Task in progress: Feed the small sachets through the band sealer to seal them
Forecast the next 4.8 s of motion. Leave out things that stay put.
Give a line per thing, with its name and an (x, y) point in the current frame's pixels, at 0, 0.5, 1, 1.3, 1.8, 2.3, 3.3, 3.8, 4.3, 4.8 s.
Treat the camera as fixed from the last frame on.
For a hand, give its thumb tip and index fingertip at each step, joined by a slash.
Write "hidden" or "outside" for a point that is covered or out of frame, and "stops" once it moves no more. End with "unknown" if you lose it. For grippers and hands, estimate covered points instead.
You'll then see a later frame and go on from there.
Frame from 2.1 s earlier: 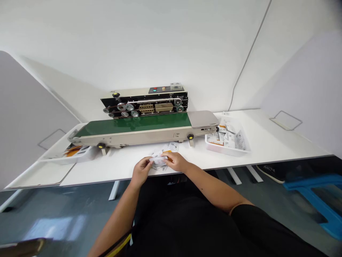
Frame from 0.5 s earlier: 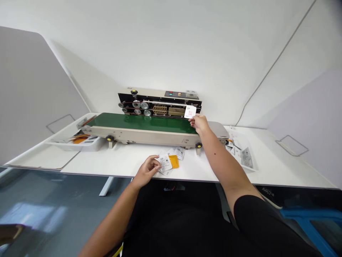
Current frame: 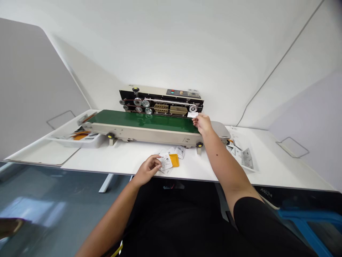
white printed sachet: (193, 115) (163, 119) (163, 119) (163, 119) (163, 119) (163, 119) hidden hidden hidden hidden
white printed sachet: (166, 162) (166, 162) (166, 161) (162, 159) (163, 159) (164, 163) (204, 114) (191, 115) (168, 114) (168, 114)
left hand: (161, 166)/(161, 159) (160, 165)/(160, 160) (161, 164)/(161, 161) (160, 162)/(158, 153) (159, 164)/(157, 152) (160, 163)/(155, 159) (160, 165)/(159, 156) (160, 166)/(160, 158) (166, 171)/(167, 159) (167, 170)/(167, 158)
right hand: (195, 118)/(195, 115) (189, 125)/(189, 119) (163, 167)/(163, 155) (166, 162)/(162, 154) (167, 161)/(163, 153) (168, 159)/(166, 156) (206, 118)/(208, 116) (194, 115)/(196, 116) (170, 156)/(164, 147) (171, 159)/(165, 152)

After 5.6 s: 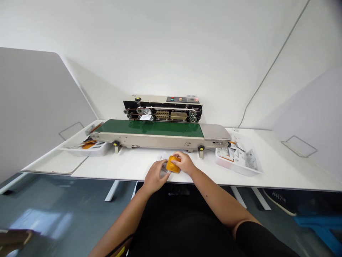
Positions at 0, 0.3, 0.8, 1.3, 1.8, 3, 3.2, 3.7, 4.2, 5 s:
orange sachet: (173, 165) (171, 165) (208, 115) (193, 120) (146, 118) (146, 118) (146, 118) (146, 118) (146, 118) hidden
white printed sachet: hidden hidden (167, 169) (167, 169) (167, 169) (167, 168) (169, 172) (169, 172) (205, 116) (192, 120)
left hand: (169, 174)/(168, 161) (167, 174)/(169, 163) (166, 174)/(167, 161) (167, 175)/(167, 162) (167, 175)/(168, 163) (164, 171)/(161, 160) (164, 171)/(164, 165) (164, 170)/(160, 169) (163, 171)/(161, 163) (164, 171)/(162, 166)
right hand: (172, 161)/(172, 157) (172, 161)/(172, 155) (209, 117)/(211, 116) (196, 119)/(198, 120) (178, 144)/(175, 139) (169, 164)/(165, 164) (167, 167)/(164, 167) (168, 170)/(167, 168) (206, 119)/(206, 118) (194, 124)/(194, 123)

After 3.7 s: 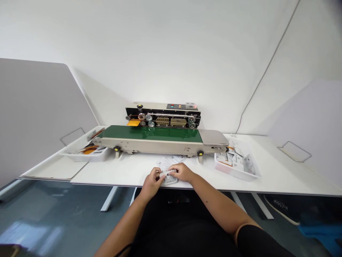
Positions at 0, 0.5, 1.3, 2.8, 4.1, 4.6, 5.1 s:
white printed sachet: (169, 177) (203, 122) (191, 126) (152, 124) (152, 124) hidden hidden
white printed sachet: hidden (168, 170) (168, 170) (168, 170) (168, 176) (170, 181) (170, 177)
right hand: (168, 175)/(168, 174) (205, 125)/(205, 124) (193, 130)/(193, 129) (174, 163)/(170, 163) (169, 169)/(167, 165) (167, 176)/(164, 168) (168, 172)/(166, 164)

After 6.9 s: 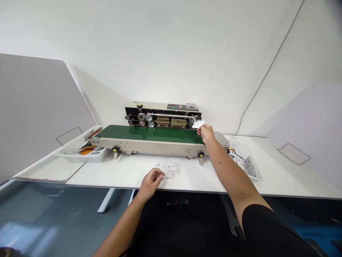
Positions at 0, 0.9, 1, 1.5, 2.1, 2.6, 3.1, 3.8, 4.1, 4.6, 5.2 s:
white printed sachet: (198, 124) (183, 127) (183, 127) (183, 127) (183, 127) (183, 127) (183, 127) hidden hidden hidden hidden
white printed sachet: (167, 173) (167, 173) (167, 173) (169, 174) (171, 177) (170, 175) (175, 179) (219, 129) (202, 134) (180, 144) (180, 144)
left hand: (162, 175)/(162, 175) (162, 176)/(162, 175) (163, 176)/(163, 175) (164, 176)/(163, 175) (165, 174)/(162, 172) (164, 160)/(163, 159) (167, 166)/(166, 165) (166, 163)/(165, 161) (166, 164)/(166, 163) stops
right hand: (199, 129)/(198, 126) (194, 129)/(194, 127) (187, 141)/(185, 137) (168, 177)/(164, 171) (169, 177)/(167, 171) (173, 167)/(170, 168) (173, 167)/(170, 166) (207, 127)/(207, 124) (197, 130)/(197, 127) (187, 127)/(188, 125) (166, 173)/(164, 166)

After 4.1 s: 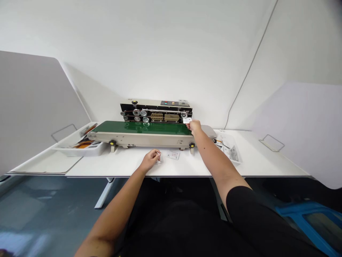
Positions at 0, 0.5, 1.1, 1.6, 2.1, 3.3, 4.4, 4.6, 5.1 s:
white printed sachet: (187, 121) (166, 121) (166, 121) (166, 121) (166, 121) (166, 121) hidden hidden hidden
white printed sachet: (160, 158) (160, 158) (162, 160) (161, 156) (166, 156) (182, 121) (155, 121) stops
white printed sachet: (173, 155) (173, 155) (173, 155) (173, 155) (173, 155) (173, 155) (171, 157) (168, 157) (166, 164)
right hand: (188, 124)/(188, 121) (179, 121)/(180, 119) (160, 164)/(159, 158) (162, 159)/(159, 159) (169, 153)/(167, 152) (183, 122)/(184, 120) (170, 161)/(170, 153) (170, 161)/(168, 157) (167, 160)/(166, 160)

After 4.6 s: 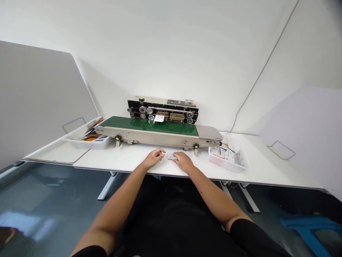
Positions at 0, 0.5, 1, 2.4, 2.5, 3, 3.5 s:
white printed sachet: (172, 156) (168, 162) (198, 117) (159, 120) stops
right hand: (173, 160)/(171, 155) (170, 159)/(169, 159) (200, 122)/(199, 118) (222, 142)/(222, 140) (217, 149)/(220, 146) (214, 156)/(215, 150) unknown

